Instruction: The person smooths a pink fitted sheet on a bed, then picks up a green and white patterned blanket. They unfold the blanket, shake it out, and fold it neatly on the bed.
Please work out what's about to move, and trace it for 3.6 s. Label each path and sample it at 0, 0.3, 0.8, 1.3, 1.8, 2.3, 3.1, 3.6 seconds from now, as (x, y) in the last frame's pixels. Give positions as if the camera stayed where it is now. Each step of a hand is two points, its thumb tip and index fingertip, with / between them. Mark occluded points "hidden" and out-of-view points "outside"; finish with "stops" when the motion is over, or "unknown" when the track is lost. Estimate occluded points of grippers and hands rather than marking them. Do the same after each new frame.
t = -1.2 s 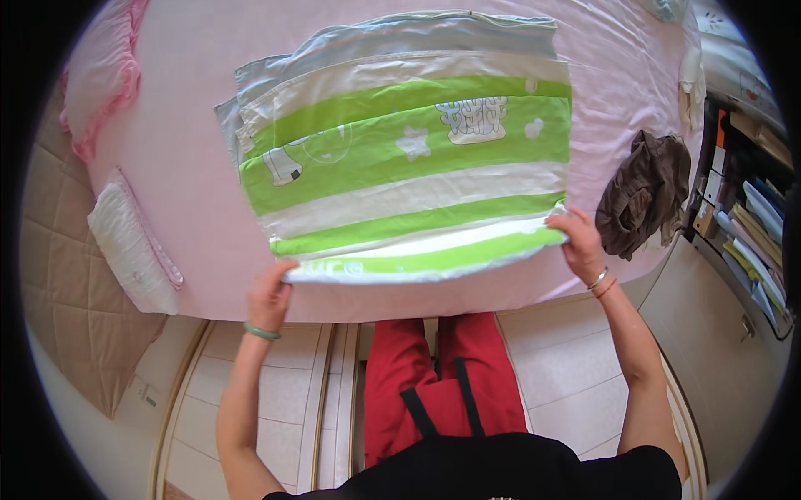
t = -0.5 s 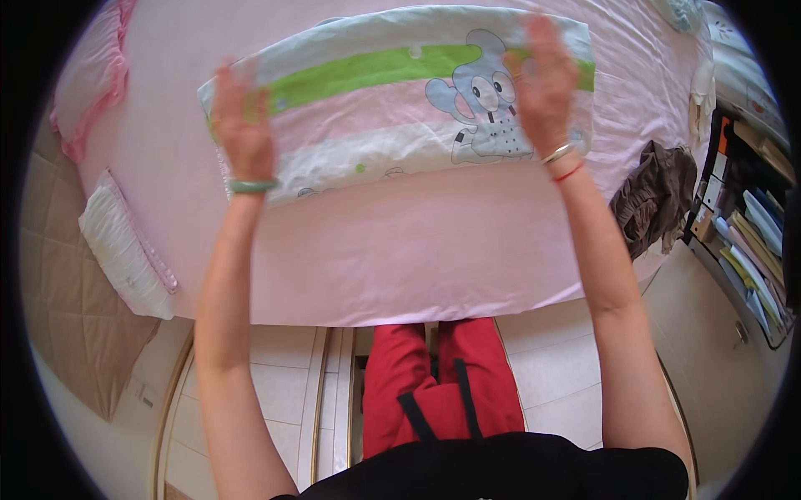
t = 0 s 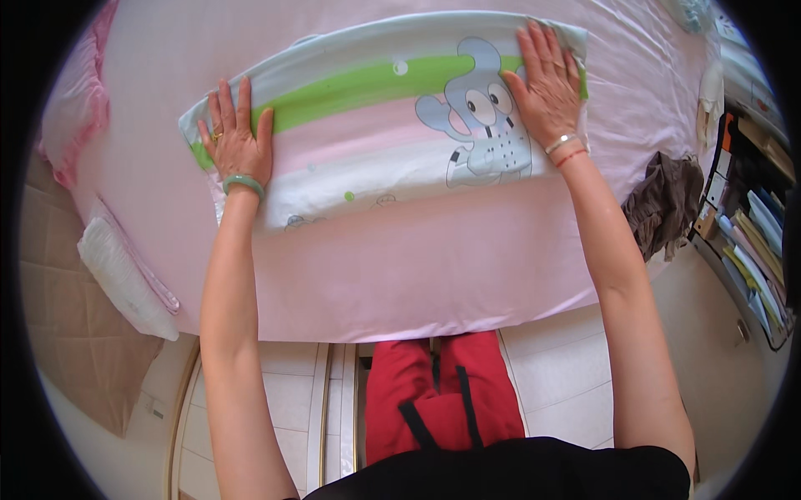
green and white patterned blanket: (388, 121) (391, 119) (394, 117) (392, 120) (406, 119) (406, 119) (422, 125) outside
left hand: (269, 109)/(247, 77) (251, 115)/(224, 90) (247, 111)/(220, 88) (319, 159)/(299, 123) (250, 146)/(221, 120) (413, 50)/(406, 5) (448, 62)/(415, 57) unknown
right hand: (502, 72)/(520, 30) (529, 69)/(553, 37) (538, 63)/(562, 35) (417, 149)/(428, 98) (523, 121)/(556, 79) (549, 58)/(573, 34) (508, 172)/(493, 154) unknown

